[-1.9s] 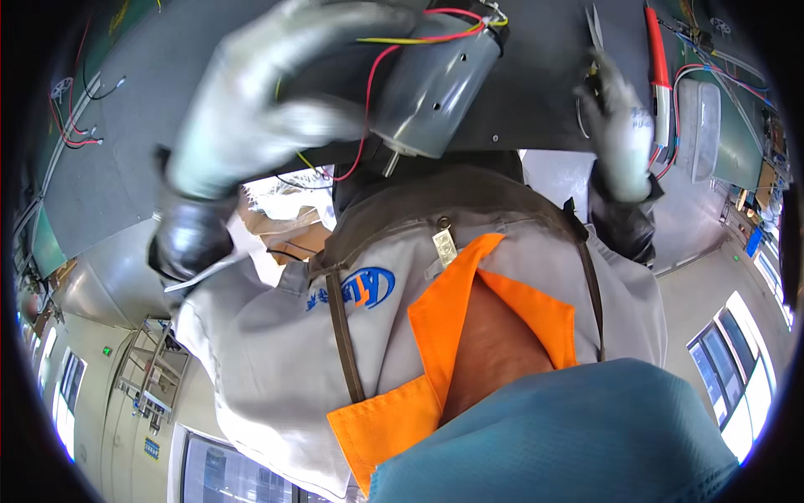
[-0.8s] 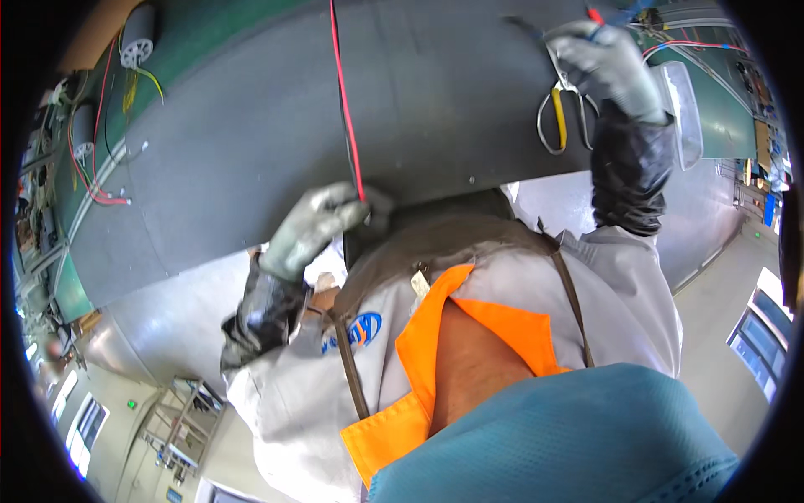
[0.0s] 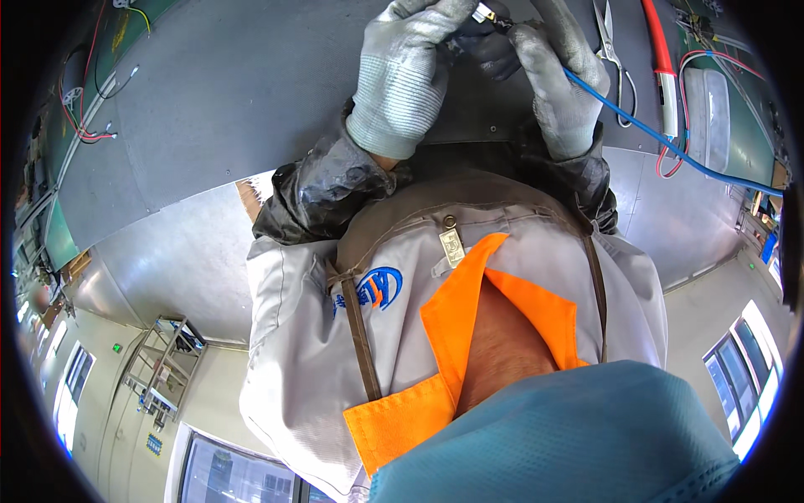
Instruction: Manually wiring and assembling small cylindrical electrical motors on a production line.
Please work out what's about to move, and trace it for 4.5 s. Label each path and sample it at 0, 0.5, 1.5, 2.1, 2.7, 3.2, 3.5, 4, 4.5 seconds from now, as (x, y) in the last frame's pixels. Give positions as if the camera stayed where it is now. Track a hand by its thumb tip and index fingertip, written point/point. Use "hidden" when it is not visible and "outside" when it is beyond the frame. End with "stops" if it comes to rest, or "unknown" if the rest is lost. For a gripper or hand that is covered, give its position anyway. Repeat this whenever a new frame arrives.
gray cylindrical motor with wires: hidden hidden hidden hidden hidden hidden hidden outside (455, 64)
red and white test probe: (662, 65) (672, 81) outside (673, 28) stops
blue test cable with clip: (578, 80) (524, 30) (542, 52) (542, 61) hidden hidden hidden hidden hidden
left hand: (467, 25)/outside outside (399, 8)/outside outside outside outside outside outside (358, 32)/outside
right hand: (513, 38)/outside (594, 53)/(620, 12) outside (569, 76)/(570, 10) unknown

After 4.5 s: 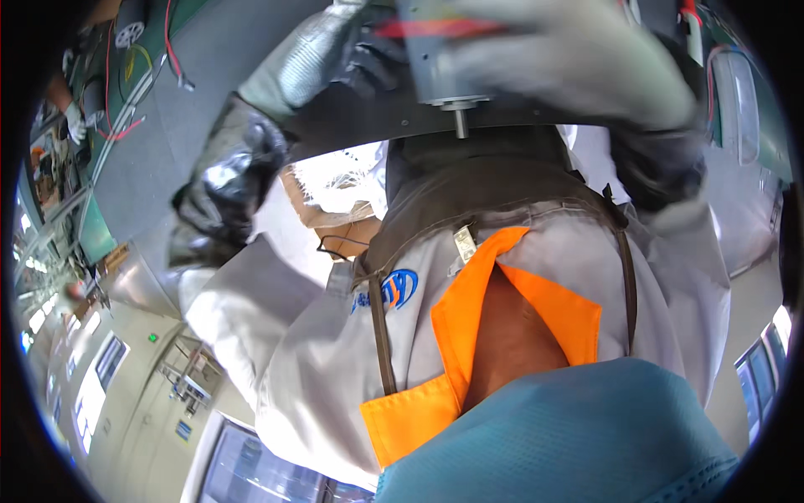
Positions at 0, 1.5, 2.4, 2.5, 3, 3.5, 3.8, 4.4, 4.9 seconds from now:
gray cylindrical motor with wires: (446, 53) (457, 37) (407, 44) (412, 44) (440, 41) (443, 31) (449, 34) (483, 33) (467, 37)
white cable tie: hidden hidden (415, 28) (416, 24) (460, 4) outside outside outside hidden
left hand: (359, 35)/(383, 3) outside/(391, 24) (377, 5)/(393, 32) (387, 5)/(397, 44) (418, 2)/(423, 1) (436, 7)/(438, 0) (443, 4)/outside outside outside
right hand: (469, 63)/(460, 56) (603, 3)/outside (449, 44)/(458, 19) (446, 50)/(453, 20) outside outside outside outside outside

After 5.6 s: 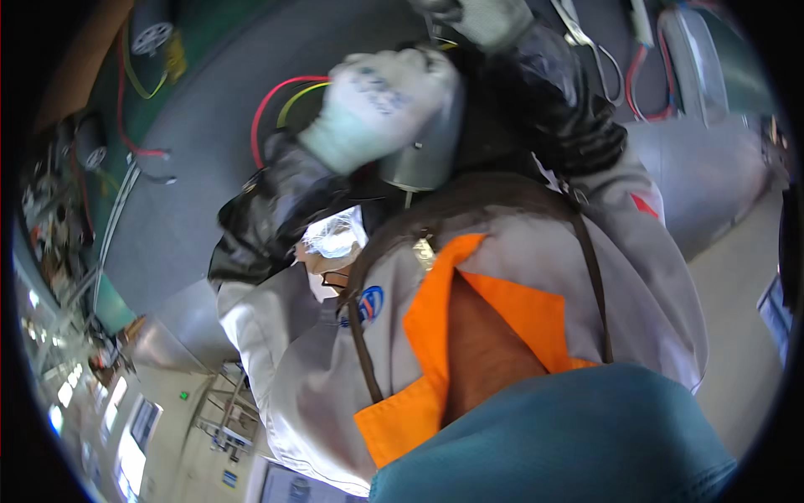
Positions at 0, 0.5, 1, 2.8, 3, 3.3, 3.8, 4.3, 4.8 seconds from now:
gray cylindrical motor with wires: (425, 126) (446, 141) (431, 148) hidden hidden hidden hidden hidden hidden
scissors with yellow handle: (580, 40) (591, 92) (536, 83) (579, 38) stops
blue test cable with clip: hidden hidden hidden (528, 75) (554, 104) (568, 101) (574, 84) (579, 94) (563, 107)
left hand: (428, 90)/(434, 62) (451, 12)/(467, 14) (432, 10)/outside (382, 182)/(395, 169) (340, 79)/(365, 70) (415, 65)/(428, 38) (416, 53)/(432, 28) (407, 58)/(445, 35) (405, 55)/(437, 34)
right hand: outside (597, 139)/(605, 98) (555, 121)/(530, 65) (484, 113)/(467, 113) (461, 127)/(432, 103) (487, 80)/(486, 20) (488, 79)/(491, 15) (501, 87)/(483, 20) (483, 92)/(493, 22)

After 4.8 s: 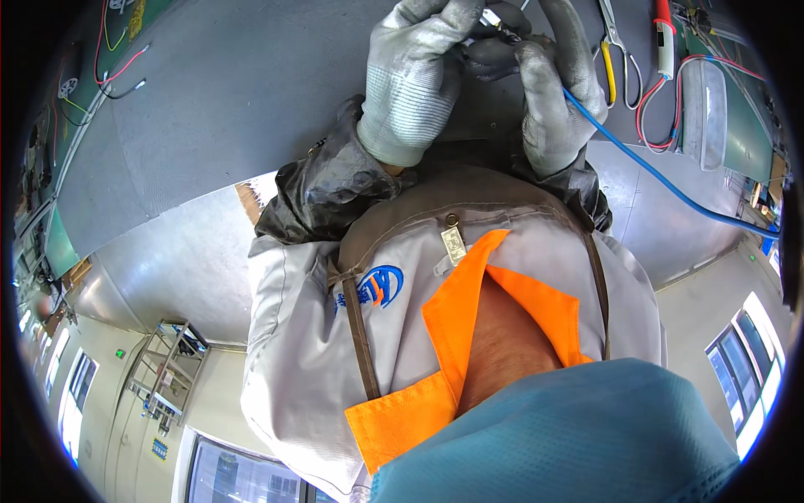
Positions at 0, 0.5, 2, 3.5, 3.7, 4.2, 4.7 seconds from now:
red and white test probe: (663, 28) (663, 28) (656, 1) outside stops
blue test cable with clip: (575, 103) (535, 79) (569, 49) hidden hidden hidden hidden
left hand: outside (442, 11)/(476, 6) outside outside outside outside outside/(253, 35)
right hand: (527, 53)/outside (475, 39)/outside (665, 28)/(672, 29) unknown

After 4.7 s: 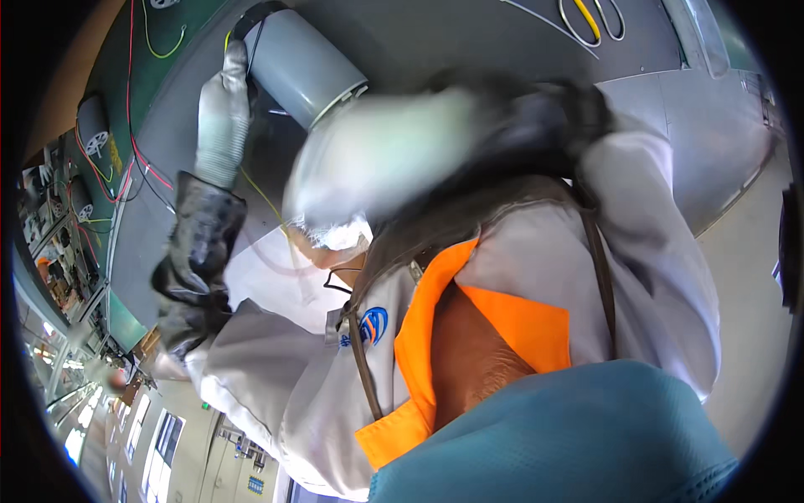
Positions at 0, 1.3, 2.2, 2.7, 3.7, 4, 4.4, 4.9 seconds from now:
gray cylindrical motor with wires: (301, 65) (347, 105) (386, 89) (410, 82) (436, 77) (445, 76) (456, 74) (445, 87)
scissors with yellow handle: (585, 13) (585, 13) (585, 13) (585, 13) (585, 13) (585, 13) outside (616, 42)
white cable tie: (550, 25) (351, 90) (385, 13) (430, 15) outside outside outside (472, 13)
left hand: (239, 43)/(246, 94) (302, 48)/(337, 72) (358, 42)/(361, 35) (403, 15)/outside (422, 34)/(419, 18) (413, 61)/(422, 33) (468, 40)/(441, 7) outside
right hand: (342, 132)/(309, 139) (408, 67)/(382, 57) outside outside outside outside (584, 8)/outside (616, 79)/(613, 42)

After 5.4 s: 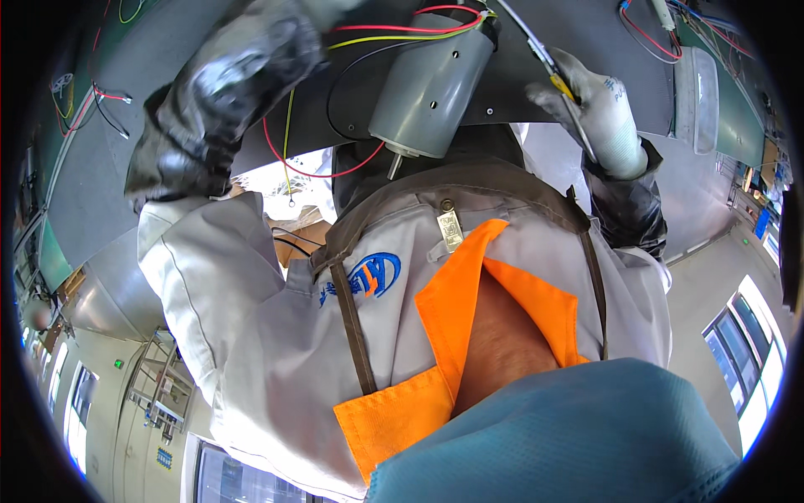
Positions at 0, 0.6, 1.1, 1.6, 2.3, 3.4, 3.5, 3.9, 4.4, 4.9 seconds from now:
gray cylindrical motor with wires: (433, 83) (419, 3) outside stops
scissors with yellow handle: (550, 69) (586, 42) stops
red and white test probe: (662, 13) (662, 13) (662, 13) (662, 13) (662, 13) outside outside outside outside outside
blue test cable with clip: hidden hidden outside (564, 47) (550, 74) (555, 26) (579, 40) (570, 32) (572, 28) (552, 30)
left hand: outside outside (239, 24)/(272, 2) (340, 46)/(368, 35) outside outside outside outside outside outside
right hand: (531, 96)/(543, 50) outside (705, 42)/(704, 30) (474, 27)/(457, 12) (490, 22)/outside outside outside outside outside outside

